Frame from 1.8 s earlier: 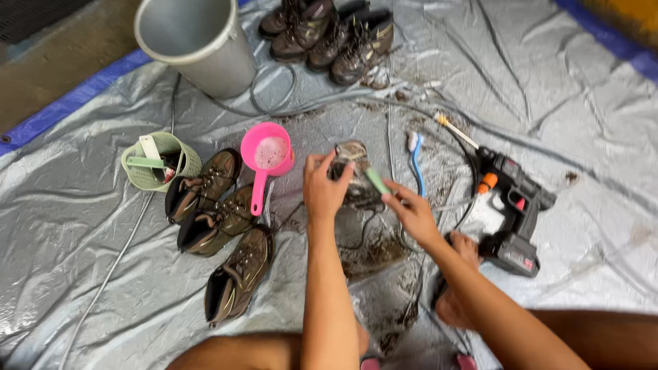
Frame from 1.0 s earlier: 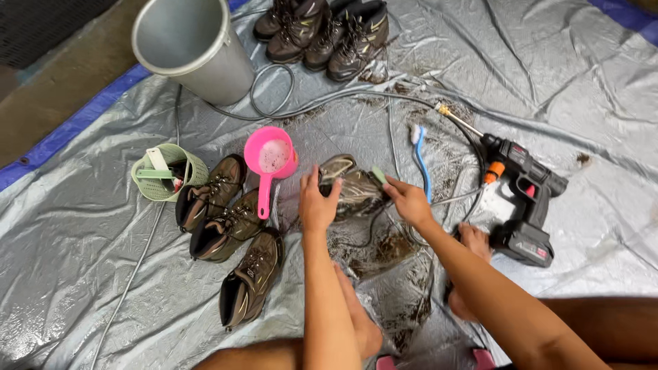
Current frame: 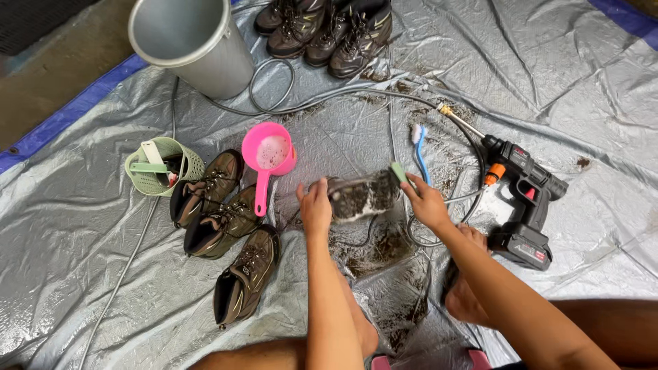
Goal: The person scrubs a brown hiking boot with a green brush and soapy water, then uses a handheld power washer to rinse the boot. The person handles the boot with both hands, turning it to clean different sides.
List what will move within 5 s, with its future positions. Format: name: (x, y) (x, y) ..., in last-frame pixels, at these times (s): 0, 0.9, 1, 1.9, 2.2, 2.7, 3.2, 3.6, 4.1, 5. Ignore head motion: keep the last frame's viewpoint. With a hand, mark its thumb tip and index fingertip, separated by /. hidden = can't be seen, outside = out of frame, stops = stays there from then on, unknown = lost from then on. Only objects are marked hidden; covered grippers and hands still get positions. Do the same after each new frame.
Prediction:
brown hiking boot with soapy sole: (362, 197) (362, 198) (361, 197) (322, 183) (315, 194) (319, 181) (329, 183) (342, 179) (332, 179) (348, 189)
green scrub brush: (401, 175) (391, 171) (390, 169) (384, 179) (384, 179) (384, 179) (384, 179) (384, 179) (384, 179) (379, 168)
blue long-handled brush: (421, 157) (421, 157) (421, 157) (375, 127) (283, 152) (293, 153) (352, 177) (357, 198) (432, 174) (432, 174)
left hand: (323, 178)/(325, 178) (361, 220)/(335, 187) (361, 219)/(332, 188) (326, 211)/(295, 189) (327, 211)/(298, 189) (322, 206)/(293, 184) (335, 206)/(301, 183) (343, 208)/(308, 188) (334, 216)/(296, 197) (345, 211)/(319, 183)
right hand: (400, 184)/(402, 175) (390, 177)/(394, 168) (389, 175)/(394, 171) (395, 148)/(398, 145) (296, 146)/(297, 146) (316, 148)/(314, 145) (372, 186)/(364, 180) (378, 208)/(368, 201) (403, 191)/(409, 182) (378, 182)/(379, 170)

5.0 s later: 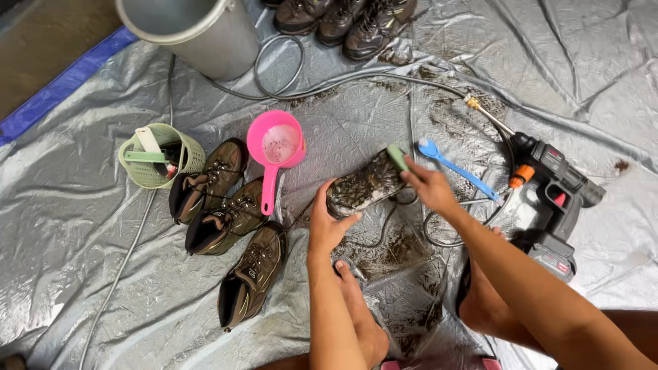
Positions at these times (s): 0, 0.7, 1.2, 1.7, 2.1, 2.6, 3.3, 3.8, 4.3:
brown hiking boot with soapy sole: (366, 185) (373, 176) (369, 175) (372, 176) (372, 171) (364, 173) (369, 170) (367, 168) (350, 189)
green scrub brush: (400, 160) (348, 197) (367, 198) (367, 197) (358, 182) (345, 171) (358, 183) (354, 190) (334, 195)
left hand: (361, 210)/(333, 176) (360, 211)/(337, 173) (362, 214)/(336, 173) (363, 206)/(335, 172) (355, 202)/(324, 183) (350, 197)/(322, 181) (356, 202)/(328, 177) (349, 199)/(324, 176) (358, 198)/(308, 172)
right hand: (398, 178)/(399, 163) (353, 213)/(344, 191) (377, 212)/(365, 192) (375, 209)/(365, 193) (368, 195)/(360, 178) (347, 185)/(341, 164) (361, 194)/(355, 175) (358, 201)/(352, 180) (340, 199)/(327, 193)

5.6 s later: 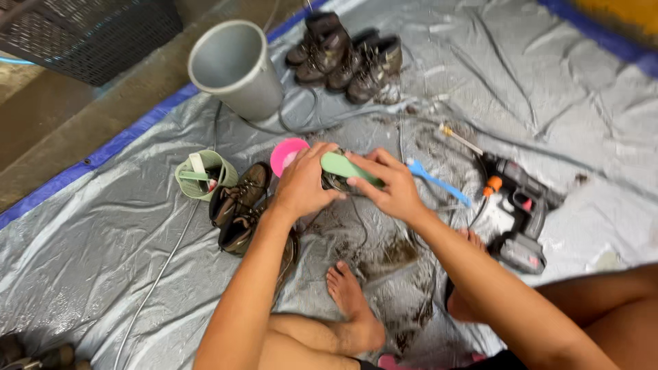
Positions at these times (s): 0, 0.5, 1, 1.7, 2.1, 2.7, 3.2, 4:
brown hiking boot with soapy sole: (340, 179) (369, 171) (361, 160) (364, 160) (363, 165) (357, 166) (357, 173) (352, 174)
green scrub brush: (350, 170) (385, 142) (375, 139) (385, 151) (372, 145) (372, 151) (375, 161) (356, 152)
left hand: (343, 202)/(338, 146) (363, 198)/(355, 139) (352, 185)/(351, 133) (359, 183)/(359, 125) (359, 188)/(360, 132) (358, 197)/(340, 143) (358, 201)/(329, 156) (358, 201)/(325, 154)
right hand: (350, 180)/(347, 158) (386, 153)/(385, 132) (375, 155)/(375, 136) (384, 162)/(383, 140) (373, 156)/(374, 132) (374, 161)/(374, 141) (375, 171)/(372, 153) (366, 160)/(360, 149)

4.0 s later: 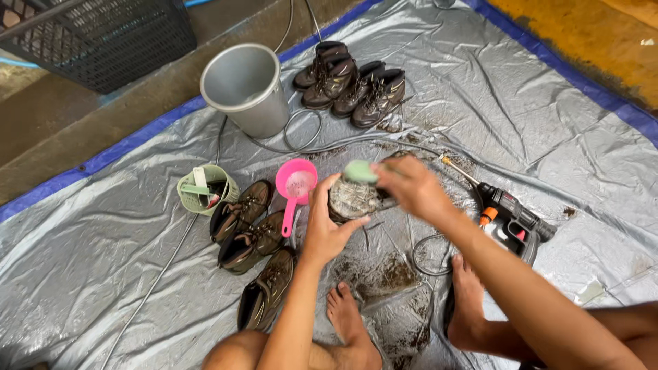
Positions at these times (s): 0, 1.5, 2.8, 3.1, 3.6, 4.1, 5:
brown hiking boot with soapy sole: (365, 194) (383, 167) (359, 191) (346, 189) (346, 178) (373, 166) (353, 156)
green scrub brush: (368, 173) (427, 174) (399, 179) (391, 183) (411, 187) (420, 195) (379, 203)
left hand: (370, 220)/(340, 174) (388, 219)/(355, 187) (360, 190)/(327, 145) (346, 184)/(310, 145) (338, 175)/(295, 141) (407, 241)/(360, 167) (379, 229)/(353, 170)
right hand: (378, 181)/(373, 170) (393, 169)/(405, 172) (404, 184)/(401, 165) (394, 193)/(387, 170) (388, 217)/(397, 179) (387, 206)/(400, 197) (387, 212)/(374, 190)

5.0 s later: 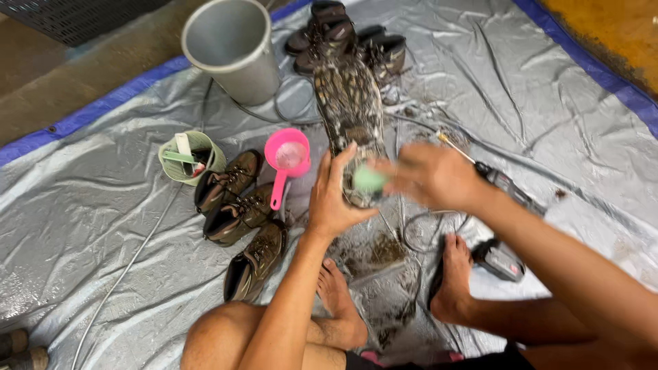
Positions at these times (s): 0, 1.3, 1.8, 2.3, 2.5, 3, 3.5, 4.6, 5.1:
brown hiking boot with soapy sole: (353, 128) (359, 127) (369, 125) (365, 131) (367, 132) (367, 132) (358, 135) (374, 133) (381, 134)
green scrub brush: (378, 180) (389, 192) (380, 182) (390, 189) (391, 196) (395, 184) (398, 192) (394, 185) (391, 188)
left hand: (376, 208)/(352, 144) (377, 206)/(356, 137) (378, 219)/(364, 148) (373, 217)/(361, 147) (376, 214)/(363, 144) (375, 211)/(361, 141) (373, 213)/(354, 139) (377, 216)/(369, 144) (377, 219)/(374, 151)
right hand: (387, 190)/(375, 166) (387, 210)/(374, 202) (373, 202)/(359, 199) (387, 207)/(372, 202) (399, 212)/(383, 210) (394, 199)/(380, 194) (402, 207)/(381, 207) (397, 194)/(380, 194) (390, 197)/(375, 201)

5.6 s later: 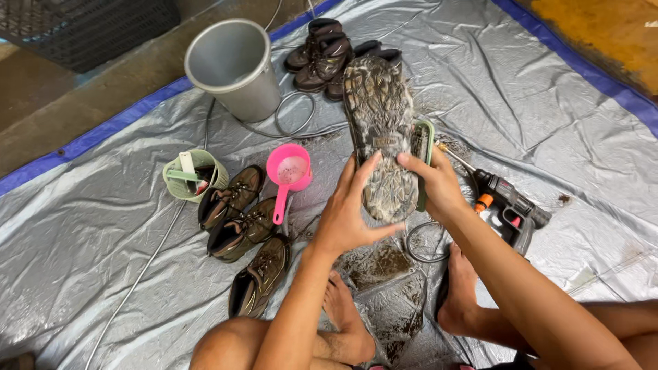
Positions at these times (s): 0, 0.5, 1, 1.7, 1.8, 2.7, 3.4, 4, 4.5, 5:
brown hiking boot with soapy sole: (381, 140) (376, 174) (365, 185) (356, 177) (359, 178) (354, 175) (363, 188) (357, 193) (367, 194) (365, 199)
green scrub brush: (425, 154) (426, 172) (398, 184) (367, 205) (373, 201) (374, 200) (385, 181) (398, 222) (389, 210) (394, 179)
left hand: (403, 232)/(376, 155) (386, 209)/(366, 123) (362, 171)/(325, 111) (351, 170)/(304, 129) (357, 174)/(314, 128) (350, 167)/(300, 134) (357, 178)/(313, 142) (349, 176)/(310, 135) (355, 181)/(319, 139) (354, 182)/(320, 142)
right hand: (398, 156)/(402, 136) (392, 194)/(402, 157) (394, 195)/(380, 159) (373, 203)/(358, 195) (379, 200)/(377, 202) (372, 214)/(368, 195) (392, 185)/(375, 173) (400, 229)/(384, 217) (394, 213)/(384, 209) (392, 185)/(394, 175)

